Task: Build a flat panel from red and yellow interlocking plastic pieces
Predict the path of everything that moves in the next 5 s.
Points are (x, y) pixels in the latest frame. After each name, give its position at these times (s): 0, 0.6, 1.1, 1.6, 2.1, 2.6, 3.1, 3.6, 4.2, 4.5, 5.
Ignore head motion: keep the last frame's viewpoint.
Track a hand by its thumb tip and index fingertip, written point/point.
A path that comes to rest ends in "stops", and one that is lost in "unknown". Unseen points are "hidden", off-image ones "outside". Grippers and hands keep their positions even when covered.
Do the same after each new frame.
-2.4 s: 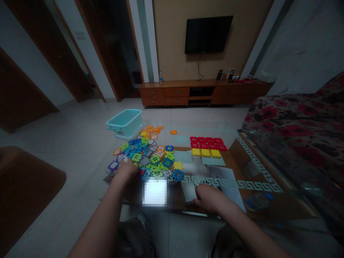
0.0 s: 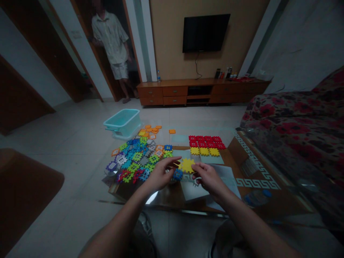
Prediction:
yellow interlocking piece: (187, 166) (193, 161) (193, 162) (193, 162) (193, 162) (192, 162) (189, 165) (189, 166) (187, 169) (182, 170) (184, 172)
yellow interlocking piece: hidden (177, 165) (176, 167) (179, 173) (179, 173) (179, 164) (183, 165) (186, 166) (185, 169) (181, 170) (183, 172)
left hand: (175, 168)/(181, 159) (175, 179)/(181, 166) (167, 164)/(166, 154) (177, 180)/(180, 171) (176, 179)/(184, 166) (180, 167)/(179, 159) (184, 169)/(183, 159) (185, 172)/(185, 160) (187, 175)/(186, 161) (184, 168)/(183, 164) (185, 170)/(184, 168)
right hand: (191, 165)/(191, 168) (197, 162)/(197, 164) (197, 162)/(197, 164) (196, 162)/(197, 164) (196, 162)/(197, 164) (195, 162)/(195, 163) (194, 162)/(191, 160) (192, 162)/(190, 161) (188, 165)/(189, 165) (189, 170)/(187, 162) (184, 180)/(181, 165)

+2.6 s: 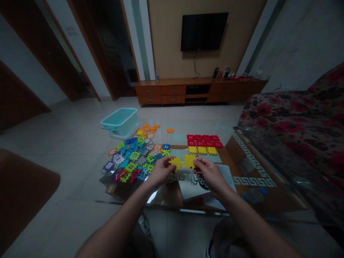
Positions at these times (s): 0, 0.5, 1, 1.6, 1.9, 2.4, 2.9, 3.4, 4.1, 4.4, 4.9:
yellow interlocking piece: (190, 161) (186, 164) (186, 165) (184, 168) (180, 169) (182, 171) (182, 172) (184, 170) (184, 170) (184, 170) (181, 166)
yellow interlocking piece: (176, 163) (180, 164) (183, 166) (182, 168) (178, 169) (180, 171) (181, 172) (182, 170) (183, 170) (183, 170) (181, 167)
left hand: (177, 166)/(177, 158) (181, 169)/(181, 158) (183, 172)/(182, 159) (184, 174)/(183, 160) (181, 167)/(180, 163) (182, 169)/(182, 168) (183, 171)/(182, 168) (185, 172)/(184, 176) (185, 173)/(184, 178) (185, 173)/(184, 179) (177, 167)/(183, 172)
right hand: (193, 161)/(192, 162) (191, 161)/(189, 159) (189, 161)/(188, 160) (186, 164)/(186, 164) (186, 169)/(184, 161) (181, 179)/(179, 164) (181, 180)/(179, 165) (185, 177)/(182, 163) (186, 177)/(182, 163) (185, 178)/(182, 163) (185, 176)/(183, 160)

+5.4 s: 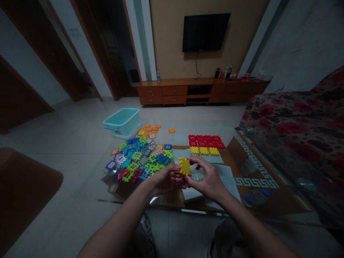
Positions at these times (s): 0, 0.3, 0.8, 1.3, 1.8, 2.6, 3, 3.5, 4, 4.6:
yellow interlocking piece: (185, 167) (188, 165) (186, 171) (185, 171) (184, 169) (183, 164) (183, 164) (183, 165) (184, 164) (223, 145)
yellow interlocking piece: (184, 167) (188, 165) (186, 171) (185, 171) (184, 169) (183, 164) (183, 164) (183, 165) (184, 164) (223, 145)
left hand: (180, 168)/(187, 173) (183, 172)/(180, 163) (181, 179)/(183, 164) (181, 180)/(182, 166) (180, 177)/(180, 165) (182, 173)/(178, 164) (183, 173)/(178, 165) stops
right hand: (189, 175)/(187, 161) (194, 172)/(192, 158) (192, 177)/(189, 164) (192, 177)/(188, 165) (191, 176)/(189, 161) (192, 169)/(191, 170) (192, 169)/(191, 171) (192, 170)/(192, 171) (193, 168)/(193, 170) (228, 150)/(228, 151)

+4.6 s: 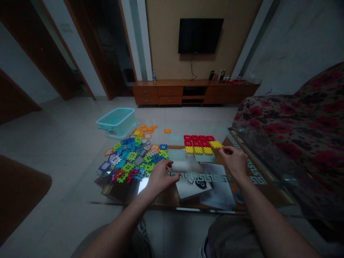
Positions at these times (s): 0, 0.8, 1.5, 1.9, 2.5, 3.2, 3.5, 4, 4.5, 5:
left hand: (178, 175)/(174, 164) (179, 176)/(176, 165) (180, 176)/(177, 167) stops
right hand: (221, 149)/(221, 150) (221, 156)/(221, 157) stops

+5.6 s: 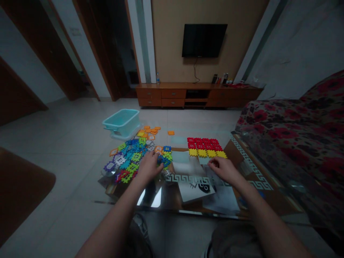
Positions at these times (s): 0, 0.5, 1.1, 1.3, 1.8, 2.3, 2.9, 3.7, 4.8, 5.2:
left hand: (163, 163)/(160, 156) (140, 155)/(129, 149) (153, 162)/(147, 152) (167, 172)/(167, 159) (157, 169)/(154, 158) (169, 168)/(167, 157) (176, 163)/(173, 155) (176, 165)/(173, 157) (167, 159)/(167, 155) (167, 162)/(165, 155)
right hand: (210, 164)/(210, 165) (194, 194)/(197, 195) (194, 196)/(196, 195) (193, 195)/(196, 195) (193, 196)/(196, 195) (193, 196)/(196, 194) (193, 195)/(195, 193) (193, 195)/(196, 193) (193, 195)/(195, 193) (191, 189)/(192, 188)

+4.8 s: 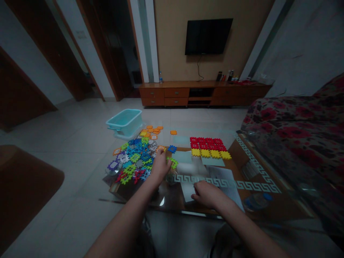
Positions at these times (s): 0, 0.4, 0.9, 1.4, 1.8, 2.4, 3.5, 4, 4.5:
yellow interlocking piece: (168, 156) (170, 159) (182, 169) (183, 170) (186, 170) (181, 170) (177, 167) (182, 164) (191, 158)
yellow interlocking piece: (144, 133) (144, 133) (144, 133) (144, 133) (144, 133) (144, 133) hidden (156, 141) (178, 158)
left hand: (168, 159)/(169, 155) (169, 162)/(167, 155) (181, 165)/(178, 165) (181, 164)/(181, 168) (184, 164)/(184, 167) (151, 139)/(147, 136) (153, 137)/(150, 137) (155, 139)/(152, 136) (178, 161)/(172, 159)
right hand: (195, 196)/(197, 194) (192, 190)/(194, 189) (184, 173)/(184, 169) (186, 170)/(184, 170) (189, 171)/(188, 173) (184, 169)/(185, 173) (180, 166)/(180, 169) (186, 163)/(185, 164) (196, 161)/(195, 161)

